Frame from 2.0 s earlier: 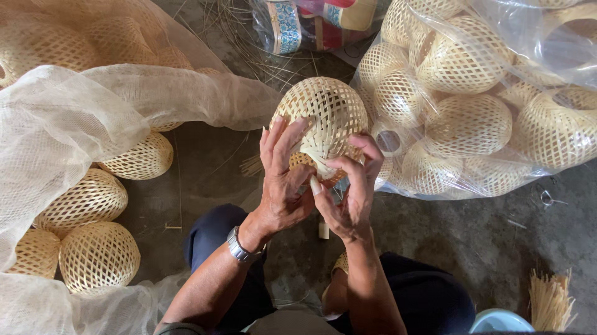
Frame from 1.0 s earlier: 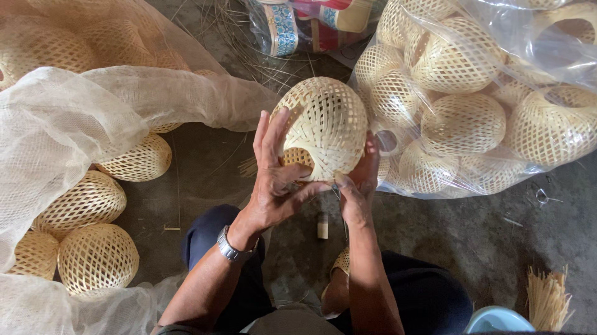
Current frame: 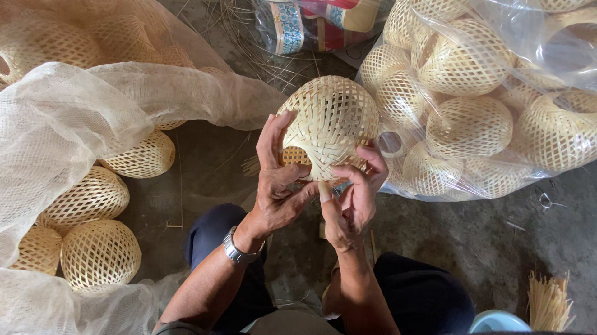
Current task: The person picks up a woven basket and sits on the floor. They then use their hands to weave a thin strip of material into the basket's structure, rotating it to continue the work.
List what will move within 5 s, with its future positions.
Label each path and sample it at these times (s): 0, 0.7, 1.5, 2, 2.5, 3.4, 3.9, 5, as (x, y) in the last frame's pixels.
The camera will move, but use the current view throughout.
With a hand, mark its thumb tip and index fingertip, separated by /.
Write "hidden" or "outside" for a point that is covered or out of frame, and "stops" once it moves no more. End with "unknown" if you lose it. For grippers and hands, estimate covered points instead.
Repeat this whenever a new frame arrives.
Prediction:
round woven bamboo basket: (328, 128) (324, 124) (323, 125) (321, 127) (319, 125) (321, 126) (314, 122) (353, 139)
left hand: (325, 189)/(315, 181) (324, 184)/(317, 177) (327, 186)/(313, 179) (322, 182)/(312, 176) (325, 185)/(312, 177) (324, 188)/(311, 180) (324, 188)/(306, 178) (332, 205)/(325, 185)
right hand: (320, 184)/(333, 173) (320, 181)/(337, 159) (320, 180)/(338, 160) (319, 182)/(337, 161) (322, 178)/(338, 160) (320, 175)/(333, 161) (326, 181)/(339, 155) (384, 169)/(399, 131)

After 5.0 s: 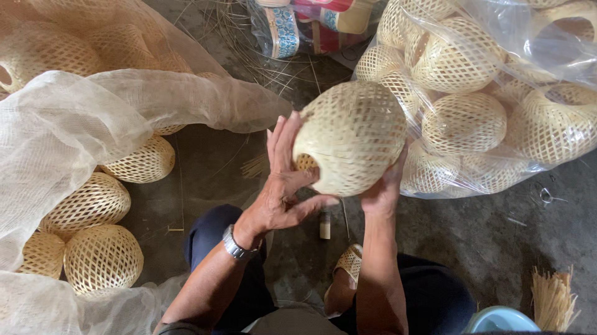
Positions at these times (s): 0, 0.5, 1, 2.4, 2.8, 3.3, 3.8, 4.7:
round woven bamboo basket: (350, 138) (328, 127) (328, 126) (315, 121) (318, 122) (312, 118) (309, 115) (317, 120)
left hand: (331, 203)/(324, 183) (328, 189)/(315, 182) (324, 184)/(314, 182) (326, 185)/(319, 174) (322, 184)/(316, 179) (322, 182)/(310, 184) (318, 179)/(305, 186) (317, 184)/(319, 167)
right hand: (382, 167)/(396, 130) (325, 178)/(339, 164) (322, 181)/(338, 167) (308, 175)/(339, 165) (310, 173)/(339, 167) (311, 169)/(340, 157) (315, 167)/(332, 159) (306, 168)/(340, 156)

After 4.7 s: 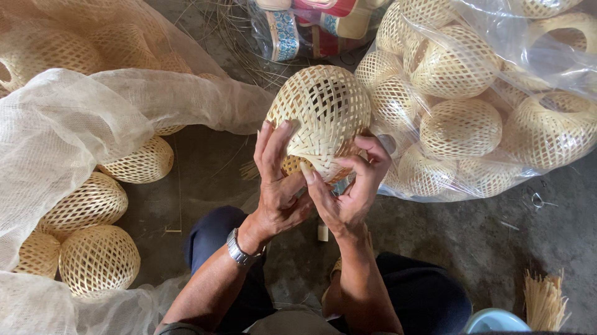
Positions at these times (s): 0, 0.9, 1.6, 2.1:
round woven bamboo basket: (319, 122) (349, 145) (322, 125) (326, 129)
left hand: (318, 185)/(320, 168) (331, 212)/(314, 196) (322, 183)/(313, 180) (330, 188)/(320, 177)
right hand: (307, 169)/(342, 157) (404, 167)/(393, 129) (330, 187)/(349, 172) (317, 179)/(336, 166)

